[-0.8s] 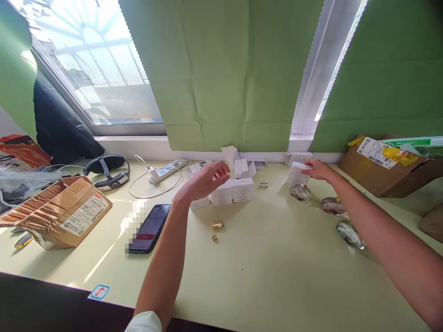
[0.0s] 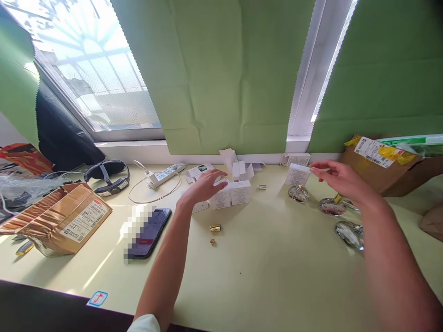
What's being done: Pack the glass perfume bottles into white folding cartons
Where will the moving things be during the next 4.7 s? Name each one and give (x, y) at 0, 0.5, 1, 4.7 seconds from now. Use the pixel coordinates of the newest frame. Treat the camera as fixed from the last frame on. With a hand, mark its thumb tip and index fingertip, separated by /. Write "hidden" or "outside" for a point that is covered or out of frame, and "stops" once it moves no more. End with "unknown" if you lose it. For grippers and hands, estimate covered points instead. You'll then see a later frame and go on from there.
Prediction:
white carton with red rose picture: (209, 175) (210, 175) (209, 175) (228, 147)
left hand: (227, 183)/(229, 177) (212, 174)/(210, 170) (208, 177)/(205, 173) (232, 167)/(227, 154)
right hand: (311, 169)/(311, 167) (328, 172)/(323, 170) (344, 170)/(337, 169) (353, 173)/(352, 167)

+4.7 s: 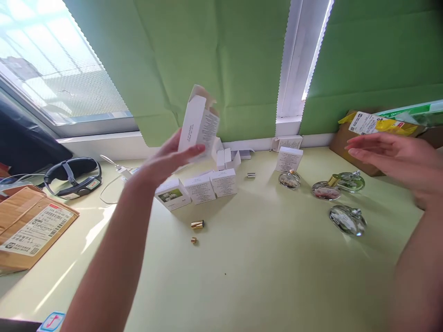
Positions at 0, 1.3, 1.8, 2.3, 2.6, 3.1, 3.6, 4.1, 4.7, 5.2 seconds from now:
white carton with red rose picture: (199, 127) (258, 228) (252, 233) (252, 225) (255, 216) (256, 216) (253, 242) (254, 240) stops
plain white cardboard insert: hidden hidden hidden (203, 171) (196, 163) (217, 159) (226, 192) (207, 234) stops
left hand: (206, 153)/(202, 138) (249, 211)/(247, 202) (192, 163)/(191, 160) (191, 181)/(188, 178) (186, 154)/(188, 153) (190, 137)/(179, 141) (217, 160)/(212, 163) (239, 206)/(239, 206) (254, 223)/(246, 213) (251, 218)/(246, 208)
right hand: (350, 151)/(348, 144) (268, 211)/(252, 190) (271, 235)/(242, 212) (259, 249)/(234, 217) (263, 232)/(237, 189) (279, 212)/(251, 180) (268, 188)/(255, 179) (258, 217)/(257, 207) (257, 214)/(257, 210) (255, 205)/(258, 207)

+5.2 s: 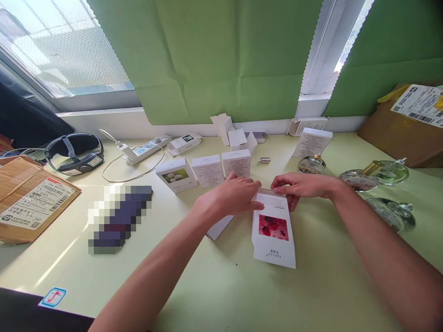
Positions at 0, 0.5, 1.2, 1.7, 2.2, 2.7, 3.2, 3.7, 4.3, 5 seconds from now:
white carton with red rose picture: (273, 230) (280, 213) (282, 209) (283, 201) (284, 199) (288, 208) (286, 214) (287, 217) stops
left hand: (267, 205)/(260, 193) (273, 187)/(268, 169) (278, 182)/(274, 176) (274, 177)/(273, 175) (275, 183)/(277, 175) (279, 193)/(284, 173) (282, 190)/(281, 188) (285, 193)/(277, 197) (291, 211)/(274, 201) (285, 203)/(284, 200)
right hand: (271, 190)/(274, 194) (285, 171)/(282, 171) (291, 181)/(274, 172) (289, 171)/(270, 174) (286, 171)/(272, 192) (284, 175)/(270, 196) unknown

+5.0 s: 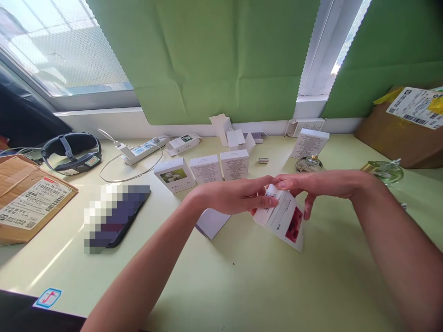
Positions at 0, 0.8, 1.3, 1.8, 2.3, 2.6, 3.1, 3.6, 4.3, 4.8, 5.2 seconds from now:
white carton with red rose picture: (283, 218) (289, 217) (287, 208) (280, 220) stops
plain white cardboard insert: (213, 222) (213, 222) (215, 212) (247, 183) (274, 184) (281, 174) (286, 178) (290, 174) (282, 187) stops
left hand: (281, 203)/(281, 199) (276, 203)/(271, 185) (231, 193)/(244, 181) (253, 168)/(264, 147) (270, 162)/(276, 137) (275, 175)/(263, 136) (289, 208)/(309, 145) (299, 203)/(303, 144) (287, 160)/(274, 142) stops

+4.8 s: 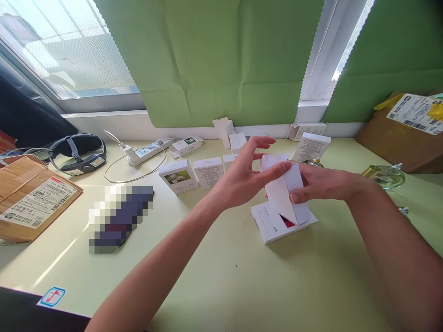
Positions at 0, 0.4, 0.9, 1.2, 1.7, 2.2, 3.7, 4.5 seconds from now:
white carton with red rose picture: (281, 223) (281, 223) (294, 217) (283, 204) (273, 186) (272, 181) (274, 187) (278, 191)
plain white cardboard insert: (286, 189) (286, 189) (309, 159) (353, 138) (321, 159) (336, 152) (306, 154) (298, 154)
left hand: (289, 167)/(278, 147) (290, 164)/(280, 148) (302, 239)/(296, 193) (282, 222)/(298, 180) (275, 192)/(276, 161) (264, 178)/(265, 179) (266, 185)/(276, 169) (270, 190)/(265, 176)
right hand: (288, 200)/(268, 179) (287, 198)/(268, 177) (304, 162)/(296, 151) (347, 140)/(327, 120) (318, 173)/(294, 156) (329, 158)/(293, 148) (289, 177)/(280, 157) (295, 171)/(286, 163)

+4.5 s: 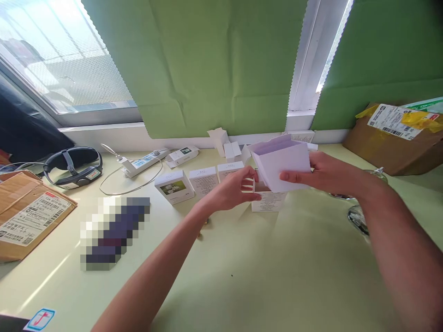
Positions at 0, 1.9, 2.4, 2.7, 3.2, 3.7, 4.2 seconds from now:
plain white cardboard insert: (282, 164) (272, 166) (273, 167) (273, 169) (277, 177) (270, 180) (269, 183)
left hand: (262, 197)/(257, 184) (272, 179)/(271, 177) (271, 180)/(275, 172) (269, 181)/(270, 172) (272, 190)/(273, 181) (265, 181)/(266, 179) (261, 183)/(267, 179)
right hand: (283, 178)/(276, 170) (286, 182)/(271, 174) (293, 181)/(273, 164) (289, 187)/(279, 181) (289, 174)/(280, 170) (281, 183)/(277, 174) (278, 186)/(273, 170)

